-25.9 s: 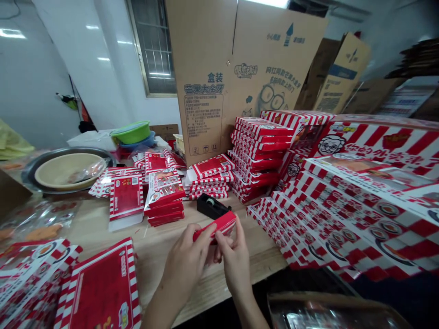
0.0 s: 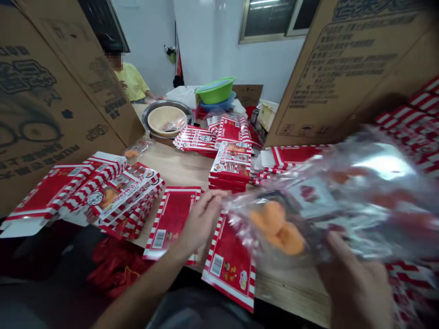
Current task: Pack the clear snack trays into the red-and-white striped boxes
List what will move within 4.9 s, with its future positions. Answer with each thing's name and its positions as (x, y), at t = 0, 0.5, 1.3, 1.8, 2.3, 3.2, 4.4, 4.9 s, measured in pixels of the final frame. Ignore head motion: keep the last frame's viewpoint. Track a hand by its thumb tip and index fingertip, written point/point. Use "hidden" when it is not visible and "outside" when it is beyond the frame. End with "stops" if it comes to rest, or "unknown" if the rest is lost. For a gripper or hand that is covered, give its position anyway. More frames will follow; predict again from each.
red-and-white striped window box: (232, 256) (232, 252) (254, 286) (263, 293) (263, 301) (256, 300) (260, 242) (263, 232)
clear plastic snack tray: (329, 208) (338, 262) (353, 202) (309, 215) (297, 213) (252, 299) (257, 245) hidden
left hand: (223, 198)/(230, 198) (267, 239)/(254, 218) (244, 222)/(242, 217) (242, 227)/(237, 229) (251, 240)/(248, 238) (253, 236)/(246, 251) (222, 225)/(236, 213) (234, 225)/(245, 234)
right hand: (314, 226)/(309, 220) (319, 283)/(317, 273) (332, 205)/(328, 203) (315, 238)/(305, 233) (336, 193)/(333, 180) (296, 266)/(293, 275) (295, 252)/(282, 229) (286, 240)/(287, 244)

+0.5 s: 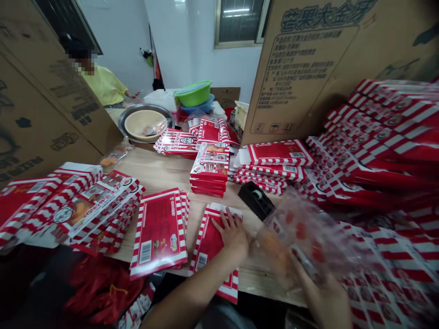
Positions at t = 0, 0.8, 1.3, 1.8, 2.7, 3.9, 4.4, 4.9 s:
red-and-white striped window box: (217, 251) (228, 280) (238, 285) (237, 294) (231, 293) (233, 237) (235, 227) (235, 230)
clear plastic snack tray: (305, 245) (307, 191) (275, 206) (266, 205) (227, 293) (231, 240) hidden hidden
left hand: (247, 233)/(236, 215) (218, 219)/(219, 215) (218, 225)/(214, 227) (226, 237)/(224, 235) (227, 232)/(222, 247) (198, 226)/(213, 212) (210, 224)/(218, 232) (215, 232)/(221, 220)
right hand: (291, 267)/(289, 258) (292, 194)/(290, 193) (279, 226)/(274, 223) (294, 184)/(291, 173) (265, 255)/(264, 263) (263, 242)/(253, 222) (255, 232)/(255, 235) (246, 232)/(245, 230)

